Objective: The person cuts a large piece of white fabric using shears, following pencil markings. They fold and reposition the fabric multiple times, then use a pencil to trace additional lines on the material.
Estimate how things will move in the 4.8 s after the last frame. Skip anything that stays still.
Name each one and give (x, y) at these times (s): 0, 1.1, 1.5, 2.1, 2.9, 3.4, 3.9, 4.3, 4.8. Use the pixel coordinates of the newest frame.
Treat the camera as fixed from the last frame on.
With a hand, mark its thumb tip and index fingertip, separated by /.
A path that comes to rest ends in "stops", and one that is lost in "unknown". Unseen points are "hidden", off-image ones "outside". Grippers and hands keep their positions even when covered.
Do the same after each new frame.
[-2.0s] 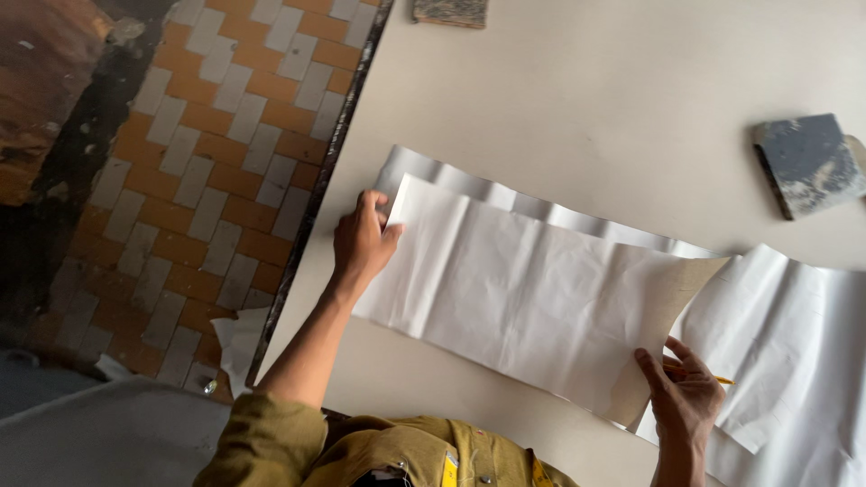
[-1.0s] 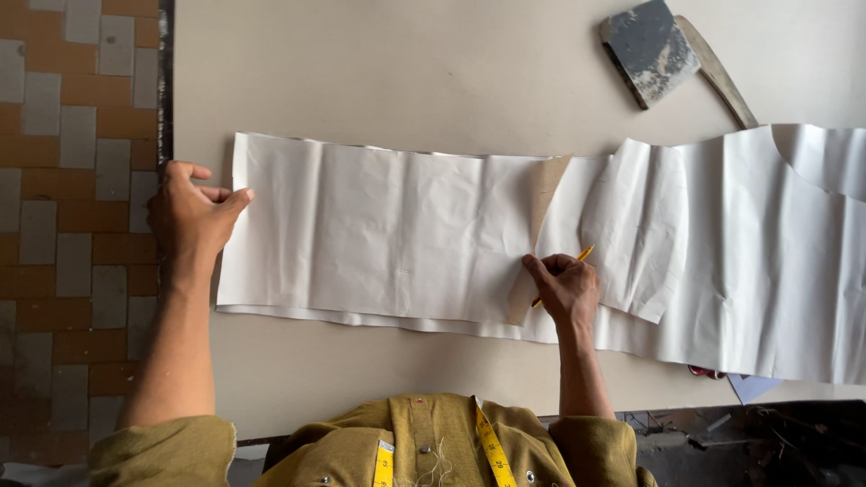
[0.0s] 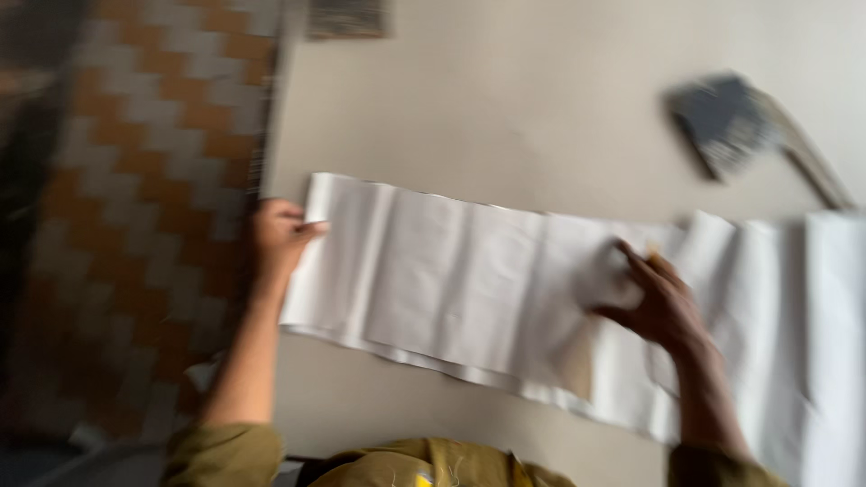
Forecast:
long white paper pattern piece with brown underside: (453, 284) (450, 280) (439, 290) (438, 285) (491, 254) stops
yellow pencil: (652, 264) (646, 264) (632, 254) (636, 254) (652, 258) (701, 267) (670, 270) (663, 262) (652, 270)
left hand: (327, 223)/(298, 210) (323, 223)/(296, 212) (319, 228)/(304, 218) (317, 221)/(300, 219) (476, 243)/(477, 221) (566, 307)/(595, 239) (558, 326)/(610, 233) stops
right hand: (590, 311)/(618, 238) (583, 296)/(621, 242) (569, 292)/(606, 237) (572, 292)/(609, 239) (584, 290)/(630, 237) (641, 279)/(699, 232) (654, 254)/(649, 250) (642, 251)/(645, 242) (633, 259)/(635, 249)

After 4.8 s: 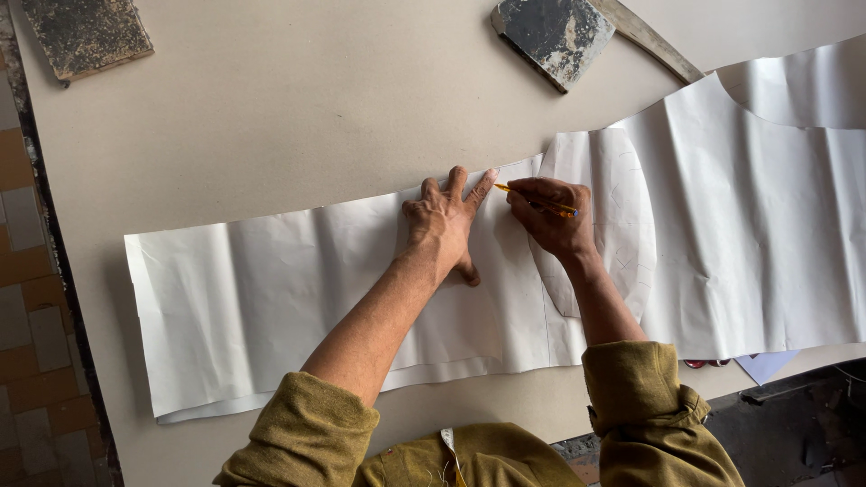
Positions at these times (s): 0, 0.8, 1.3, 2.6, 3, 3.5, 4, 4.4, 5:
long white paper pattern piece with brown underside: (318, 298) (318, 298) (318, 298) (291, 296) (309, 289) (310, 286) (299, 289) (310, 303) (362, 289)
yellow pencil: (536, 199) (517, 278) (523, 325) (569, 318) (569, 319) (568, 312) (562, 313) (530, 342) (548, 320)
left hand: (472, 291)/(487, 173) (472, 290)/(484, 174) (464, 280)/(456, 192) (475, 303)/(434, 213) (480, 312)/(434, 215) (481, 317)/(437, 215) (475, 324)/(432, 221) (503, 334)/(455, 230) (244, 346)/(154, 339)
right hand: (514, 195)/(513, 183) (498, 272)/(493, 261) (493, 324)/(504, 307) (539, 310)/(557, 300) (537, 311)/(558, 299) (537, 304)/(559, 291) (529, 302)/(551, 289) (514, 329)/(524, 320) (519, 319)/(531, 315)

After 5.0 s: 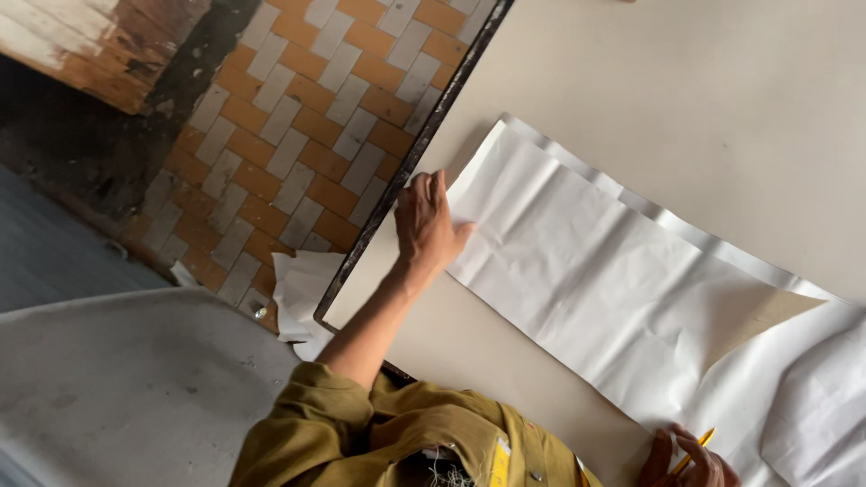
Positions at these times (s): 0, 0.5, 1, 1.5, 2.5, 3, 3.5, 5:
long white paper pattern piece with brown underside: (602, 277) (598, 278) (585, 282) (555, 280) (536, 219) stops
yellow pencil: (690, 456) (699, 464) (693, 475) (685, 470) (696, 400) (653, 359) (653, 388) (713, 314)
left hand: (477, 233)/(451, 178) (469, 219)/(452, 202) (460, 229)/(434, 221) (432, 242)/(413, 225) (622, 380)/(631, 329) (601, 369)/(623, 309) (600, 373)/(623, 309) (585, 395)/(636, 281)
right hand: (661, 427)/(676, 435) (677, 437)/(696, 449) (672, 439)/(687, 444) (666, 439)/(683, 444) (668, 379)/(671, 366) (634, 347)/(636, 336) (627, 376)/(628, 366) (690, 298)/(695, 291)

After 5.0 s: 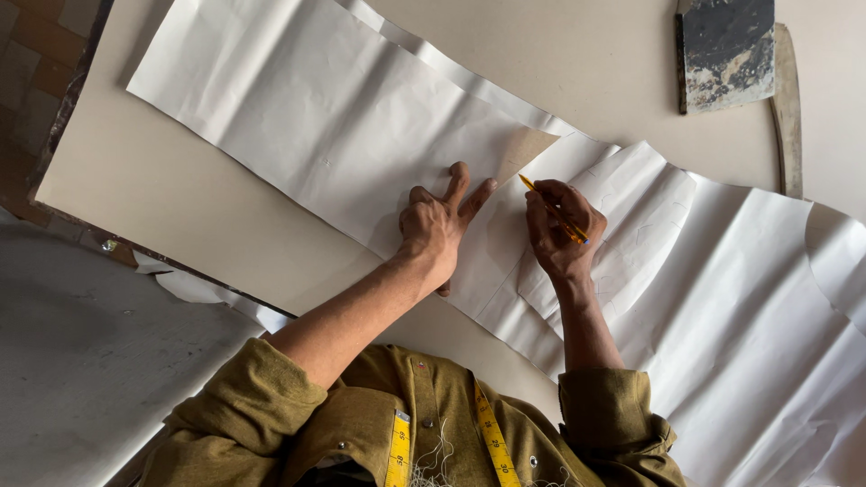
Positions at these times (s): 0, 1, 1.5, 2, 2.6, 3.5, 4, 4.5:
long white paper pattern piece with brown underside: (336, 119) (280, 120) (281, 110) stops
yellow pencil: (553, 210) (491, 265) (497, 245) (526, 209) (497, 254) (503, 240) (506, 238) (581, 270)
small oval paper pattern piece: (616, 237) (602, 238) (602, 234) (627, 236) (629, 243) (642, 241) (650, 252) (652, 274)
left hand: (434, 307)/(485, 178) (422, 258)/(383, 175) stops
right hand: (533, 194)/(538, 185) (478, 262)/(478, 254) (483, 244)/(483, 231) (515, 199)/(517, 190) (483, 250)/(481, 239) (493, 237)/(491, 224) (498, 231)/(496, 217) (523, 288)/(566, 247)

